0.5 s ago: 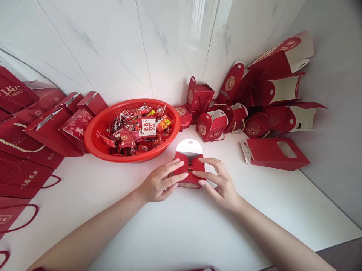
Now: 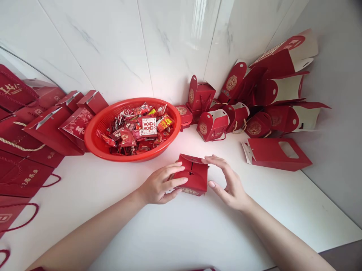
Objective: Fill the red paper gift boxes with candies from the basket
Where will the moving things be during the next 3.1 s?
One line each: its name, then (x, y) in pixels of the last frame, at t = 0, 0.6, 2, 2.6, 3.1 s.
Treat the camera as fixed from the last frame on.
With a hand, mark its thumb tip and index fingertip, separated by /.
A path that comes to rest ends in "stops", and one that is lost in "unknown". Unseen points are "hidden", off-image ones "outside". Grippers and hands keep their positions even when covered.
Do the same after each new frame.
small red gift box with folding flaps: (192, 175) (188, 172) (187, 172) (193, 182) (180, 195)
left hand: (179, 188)/(187, 181) (179, 188)/(188, 180) (182, 186)/(189, 170) (203, 203)/(203, 163) (182, 216)/(186, 178)
right hand: (208, 181)/(207, 161) (196, 191)/(191, 173) (207, 175)/(205, 155) (208, 179)/(199, 165) (204, 189)/(195, 177)

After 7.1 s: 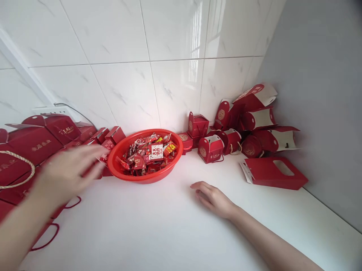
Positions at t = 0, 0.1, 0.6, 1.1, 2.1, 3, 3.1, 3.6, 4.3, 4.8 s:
tall red gift box with window: (274, 172) (274, 172) (274, 172) (279, 174) (209, 184) (180, 185) (181, 194) (183, 201) (181, 207) (182, 210)
right hand: (201, 195)/(192, 189) (202, 186)/(195, 181) (252, 141)/(248, 138) (240, 161)/(243, 157) (226, 169)/(223, 160) (197, 181)/(185, 170) (198, 179)/(184, 170) (190, 174)/(201, 183) (189, 182)/(189, 184) (159, 155)/(157, 144)

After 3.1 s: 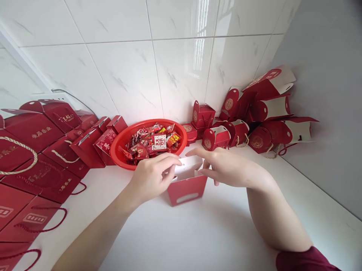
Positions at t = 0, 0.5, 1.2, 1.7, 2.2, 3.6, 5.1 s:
tall red gift box with window: (187, 184) (188, 191) (185, 198) (186, 200) (184, 196) stops
white packet with red characters: (160, 142) (160, 142) (160, 142) (158, 143) (161, 135) (174, 155) (178, 169)
left hand: (173, 166)/(180, 165) (180, 172)/(181, 181) (173, 185)/(189, 190) (175, 195)/(193, 195) (155, 159)/(160, 145) (172, 163)/(175, 157) (183, 179)/(174, 180)
right hand: (203, 170)/(188, 160) (195, 164)/(206, 174) (194, 173)/(194, 175) (161, 145)/(159, 134) (166, 140)/(168, 140) (176, 156)/(183, 157) (176, 175)/(175, 172)

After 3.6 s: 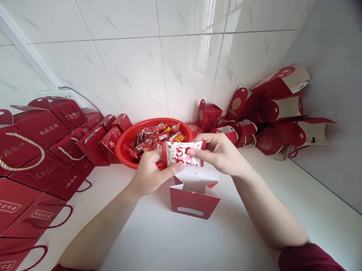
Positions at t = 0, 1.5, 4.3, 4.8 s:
tall red gift box with window: (194, 197) (194, 197) (203, 200) (206, 191)
white packet with red characters: (184, 154) (189, 169) hidden hidden
left hand: (182, 163)/(184, 157) (193, 180)/(184, 181) (193, 212)/(191, 192) (188, 194)/(185, 179)
right hand: (188, 155)/(193, 157) (188, 176)/(186, 173) (200, 214)/(198, 203) (198, 192)/(193, 191)

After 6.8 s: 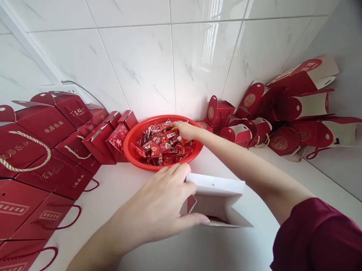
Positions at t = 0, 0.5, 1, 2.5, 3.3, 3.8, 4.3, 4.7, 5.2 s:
tall red gift box with window: (215, 203) (200, 185) (202, 183) (203, 189) (203, 189) (203, 189) (203, 189) (203, 189) (207, 190)
red candy pouch with gold print: (156, 150) (156, 150) (155, 152) (188, 140) (190, 139) (185, 142) (206, 138) (212, 139) (210, 170)
left hand: (209, 222)/(188, 206) (196, 197)/(177, 194) (199, 198)/(181, 189) (180, 144)/(175, 149) (180, 138)/(177, 143) (175, 138)/(172, 148) (184, 151)/(185, 146) (184, 158)/(183, 158) (201, 197)/(203, 174)
right hand: (181, 134)/(171, 127) (183, 126)/(173, 122) (161, 157)/(147, 147) (191, 144)/(187, 143) (187, 149)/(187, 142) (188, 153)/(184, 134) (202, 151)/(202, 125) (213, 149)/(210, 126) (219, 179)/(200, 162)

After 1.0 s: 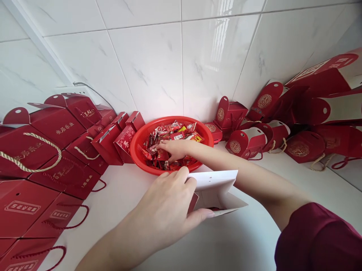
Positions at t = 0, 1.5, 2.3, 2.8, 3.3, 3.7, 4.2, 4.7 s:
tall red gift box with window: (215, 194) (217, 202) (217, 202) (217, 202) (217, 202) (217, 202) (221, 204) (217, 204)
red candy pouch with gold print: (162, 154) (200, 146) (203, 145) (198, 149) (224, 147) (232, 149) (228, 184) (227, 213)
left hand: (212, 211)/(190, 199) (190, 149)/(184, 154) (191, 144)/(187, 148) (185, 143)/(181, 154) (197, 159)/(198, 153) (195, 165)/(194, 165) (214, 210)/(216, 183) (225, 231)/(225, 179)
right hand: (168, 159)/(154, 148) (203, 150)/(198, 149) (199, 156)/(198, 148) (200, 160)/(196, 140) (217, 160)/(217, 131) (231, 160)/(227, 132) (236, 192)/(215, 173) (235, 206)/(226, 209)

